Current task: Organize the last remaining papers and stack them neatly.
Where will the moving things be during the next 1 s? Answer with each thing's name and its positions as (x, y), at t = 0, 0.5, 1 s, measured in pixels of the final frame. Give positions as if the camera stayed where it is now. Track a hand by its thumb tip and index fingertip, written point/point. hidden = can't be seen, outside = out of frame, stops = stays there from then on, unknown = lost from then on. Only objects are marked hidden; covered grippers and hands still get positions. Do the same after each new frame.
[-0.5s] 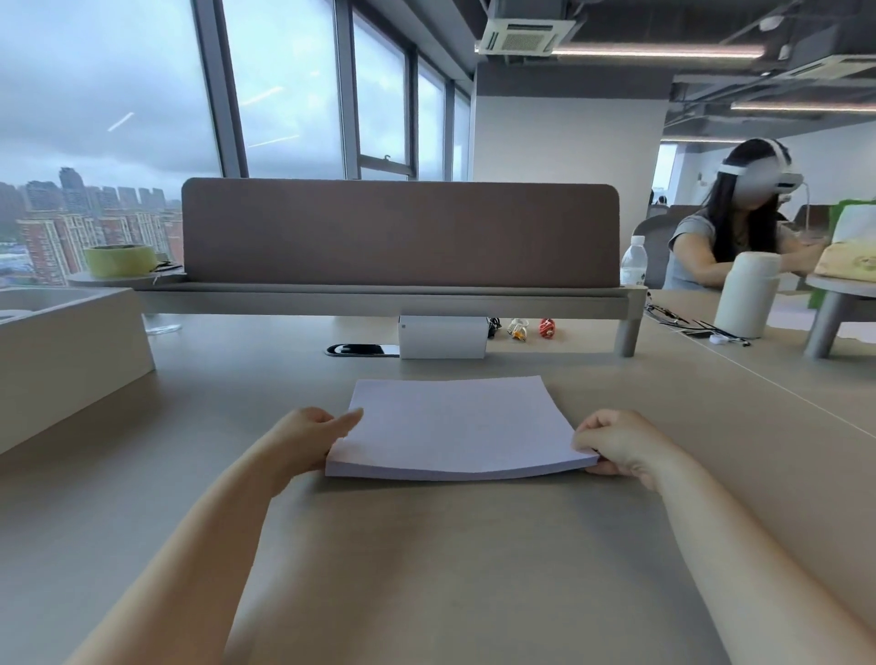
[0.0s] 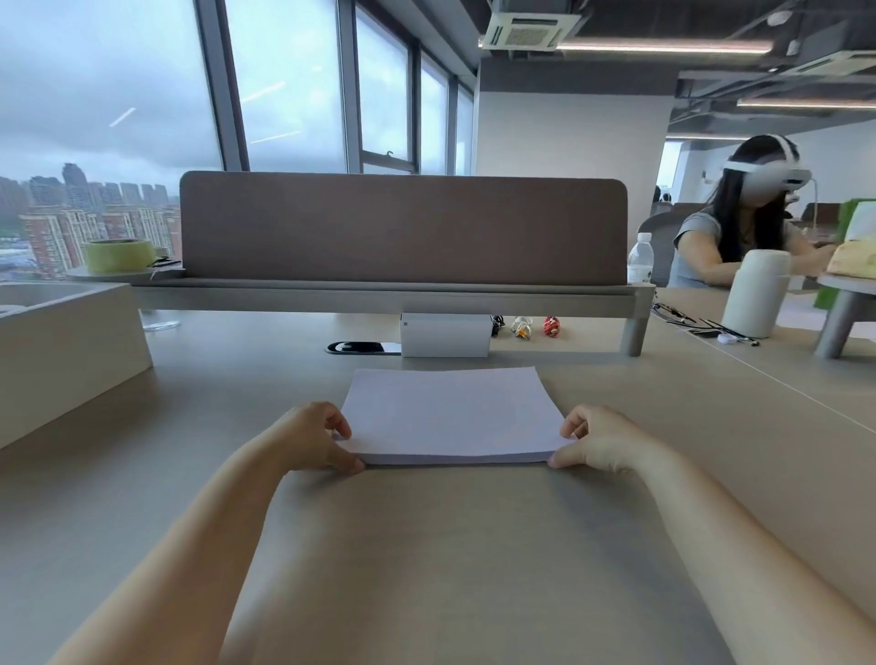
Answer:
stack of white paper: (450, 414) (444, 391) (442, 386)
left hand: (362, 465)/(348, 434) (363, 426)/(351, 407) (361, 415)/(340, 404)
right hand: (547, 462)/(560, 435) (522, 429)/(542, 413) (520, 417)/(539, 407)

